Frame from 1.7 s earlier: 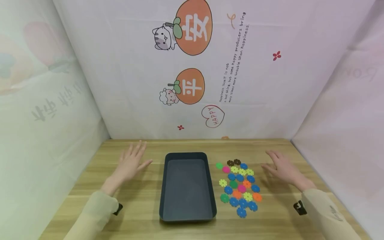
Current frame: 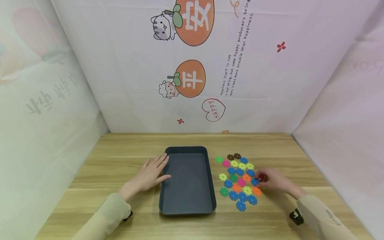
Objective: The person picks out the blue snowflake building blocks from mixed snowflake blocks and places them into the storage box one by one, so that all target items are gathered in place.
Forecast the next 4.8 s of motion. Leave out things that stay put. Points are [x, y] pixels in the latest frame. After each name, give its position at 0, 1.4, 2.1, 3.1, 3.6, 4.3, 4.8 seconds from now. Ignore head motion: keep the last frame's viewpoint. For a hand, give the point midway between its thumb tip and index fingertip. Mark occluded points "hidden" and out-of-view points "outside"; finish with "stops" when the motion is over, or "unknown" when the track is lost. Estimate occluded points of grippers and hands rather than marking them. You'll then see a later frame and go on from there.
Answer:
blue snowflake block: [255, 182] [254, 182] [240, 174] [198, 183] [183, 193] [174, 198] [174, 199]
right hand: [259, 184] [259, 180] [244, 174] [204, 182] [189, 190] [180, 194] [178, 196]

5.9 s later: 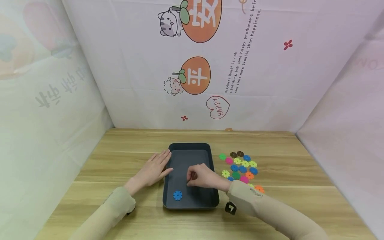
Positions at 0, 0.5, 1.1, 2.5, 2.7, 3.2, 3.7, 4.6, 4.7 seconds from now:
blue snowflake block: [254, 171] [254, 171] [254, 171] [252, 170] [252, 170] [253, 170] [248, 167] [219, 162] [213, 163]
right hand: [192, 183] [219, 169] [248, 165] [259, 172] [259, 172] [260, 171] [255, 166] [225, 160] [220, 161]

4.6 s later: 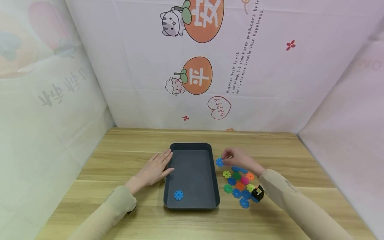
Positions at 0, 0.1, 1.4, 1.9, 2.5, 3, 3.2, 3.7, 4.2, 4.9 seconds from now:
blue snowflake block: [220, 162] [214, 164] [182, 181] [180, 185] [179, 186] stops
right hand: [226, 161] [221, 162] [188, 178] [186, 181] [184, 182] [184, 182] [186, 180] [210, 164] [242, 155] [254, 158]

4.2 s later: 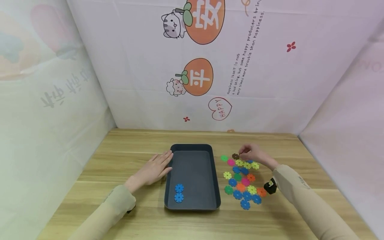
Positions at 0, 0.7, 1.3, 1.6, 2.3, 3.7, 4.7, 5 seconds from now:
blue snowflake block: [250, 161] [250, 161] [248, 159] [248, 159] [245, 157] [185, 174] [179, 179] [180, 180]
right hand: [243, 156] [254, 159] [253, 160] [254, 161] [250, 157] [191, 172] [185, 176] [185, 175]

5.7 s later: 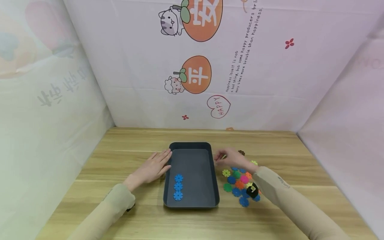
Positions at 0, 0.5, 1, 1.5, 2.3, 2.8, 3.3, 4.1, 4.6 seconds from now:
blue snowflake block: [242, 171] [242, 171] [242, 171] [241, 169] [241, 169] [228, 161] [204, 160] [181, 168] [179, 170]
right hand: [220, 162] [243, 164] [249, 169] [246, 171] [248, 168] [234, 158] [211, 157] [187, 164] [184, 166]

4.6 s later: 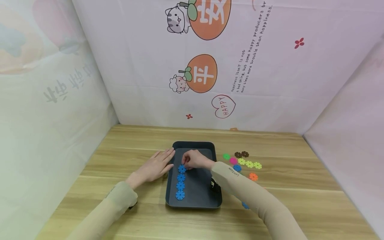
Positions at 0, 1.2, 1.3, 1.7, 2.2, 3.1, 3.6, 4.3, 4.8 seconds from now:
blue snowflake block: [259, 199] [259, 199] [259, 199] [259, 199] [259, 199] [259, 198] [251, 190] [209, 164] [190, 160]
right hand: [187, 166] [223, 163] [230, 166] [250, 182] [263, 198] [264, 200] [256, 187] [215, 161] [195, 158]

